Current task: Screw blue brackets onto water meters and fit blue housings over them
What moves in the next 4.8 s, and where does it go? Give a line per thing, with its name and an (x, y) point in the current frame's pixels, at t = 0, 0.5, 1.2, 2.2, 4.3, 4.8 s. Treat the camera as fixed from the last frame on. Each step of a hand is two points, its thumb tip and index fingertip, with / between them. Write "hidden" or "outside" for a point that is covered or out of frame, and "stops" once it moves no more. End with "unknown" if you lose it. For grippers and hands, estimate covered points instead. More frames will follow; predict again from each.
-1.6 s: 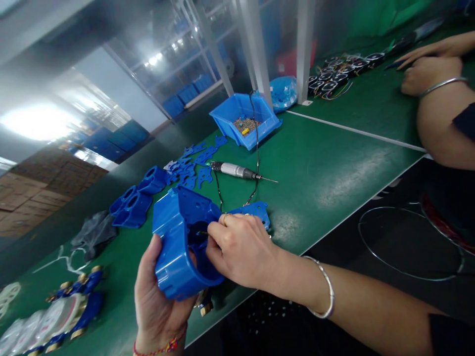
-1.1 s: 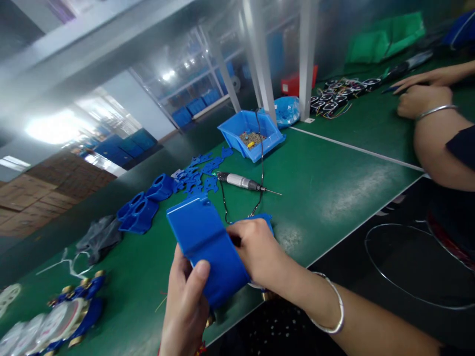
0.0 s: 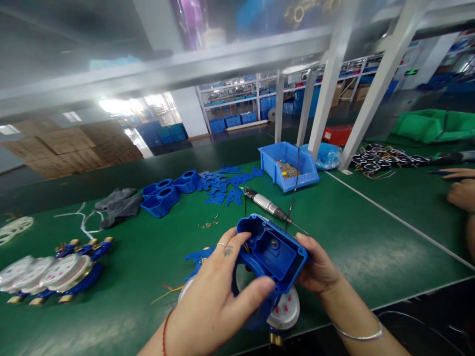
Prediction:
blue meter housing: (266, 265) (254, 269) (265, 278) (277, 279) hidden (319, 190)
water meter with white dial: (284, 309) (284, 309) (284, 309) (276, 289) hidden (248, 202)
left hand: (268, 283)/(247, 234) (247, 241)/(247, 249) (243, 232)/(242, 242) (250, 239)/(248, 237) unknown
right hand: (291, 235)/(267, 246) (284, 232)/(261, 235) (284, 230)/(284, 245) (301, 243)/(297, 236) unknown

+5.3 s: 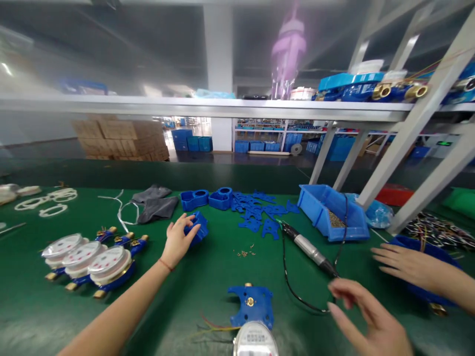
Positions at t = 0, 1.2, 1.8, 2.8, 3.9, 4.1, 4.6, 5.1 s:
blue meter housing: (196, 228) (167, 297) (192, 309) (232, 296) (240, 294) (240, 295) (241, 297) (246, 295)
water meter with white dial: (255, 341) outside outside stops
left hand: (201, 223)/(195, 229) (148, 323)/(164, 300) (180, 328)/(188, 321) (244, 314)/(232, 320) (260, 328)/(244, 328) (263, 331)/(245, 329) (270, 336)/(250, 330) outside/(254, 337)
right hand: (307, 300)/(311, 273) outside/(269, 323) (272, 336)/(262, 328) (269, 316)/(264, 321) (264, 308)/(261, 314) (264, 305)/(262, 312) (264, 304)/(264, 312) (273, 308)/(271, 313)

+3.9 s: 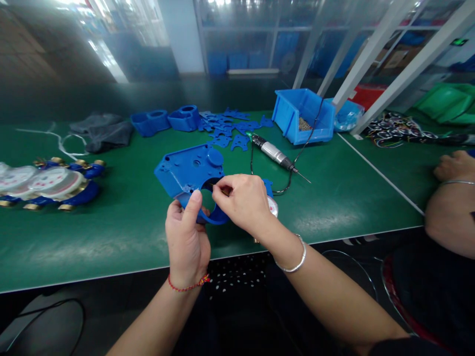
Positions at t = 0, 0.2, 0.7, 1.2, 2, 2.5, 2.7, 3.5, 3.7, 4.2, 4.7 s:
blue meter housing: (193, 181) (193, 181) (193, 182) (199, 180) (246, 188) (248, 192) (248, 193) (254, 198) stops
water meter with white dial: (269, 210) (269, 210) (269, 210) (269, 210) (269, 210) (269, 210) (269, 210) (269, 210) (269, 210) (259, 207) (259, 212)
left hand: (199, 190)/(192, 197) (201, 191)/(193, 198) (206, 192)/(195, 196) (222, 204)/(199, 200) (253, 221)/(237, 191) (236, 175)/(247, 160) (241, 176)/(242, 173) (231, 157)/(233, 163) (222, 173)/(223, 168) (248, 173)/(244, 172) (244, 181)/(236, 180)
right hand: (216, 187)/(216, 192) (217, 186)/(217, 192) (216, 185)/(220, 192) (224, 187)/(225, 191) (285, 145)/(240, 165) (273, 165)/(252, 172) (271, 167)/(254, 173) (272, 191)/(273, 172) (275, 198)/(279, 176) (275, 183)/(278, 177) (277, 185)/(275, 179)

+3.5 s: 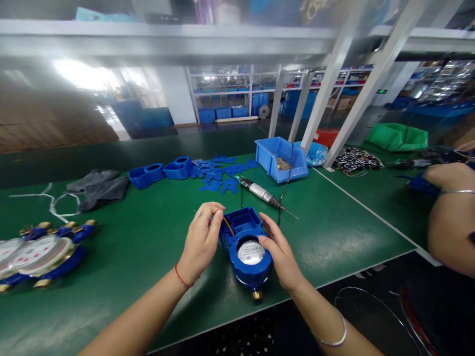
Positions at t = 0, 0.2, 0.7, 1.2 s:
left hand: (219, 213)/(222, 216) (213, 225)/(214, 218) (237, 222)/(234, 218) (235, 229)/(228, 226)

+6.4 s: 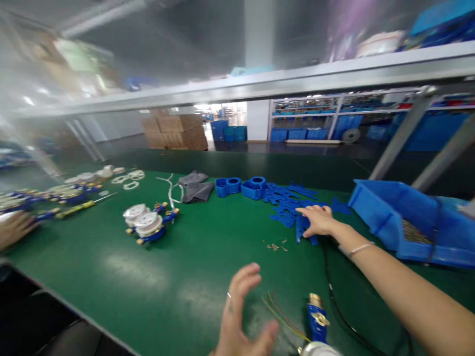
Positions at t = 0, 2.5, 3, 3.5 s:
flat blue bracket: (304, 225) (348, 336) stops
silver electric screwdriver: hidden (359, 253) (347, 244) outside
right hand: (299, 227)/(296, 212) (400, 311)/(401, 284) (349, 256)/(357, 237) outside

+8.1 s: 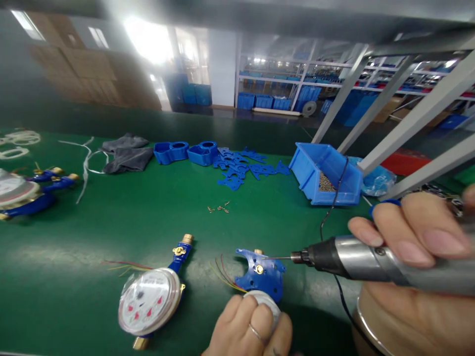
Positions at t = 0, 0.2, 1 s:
silver electric screwdriver: hidden (389, 257) (340, 215)
small metal screw: hidden (263, 266) (247, 250)

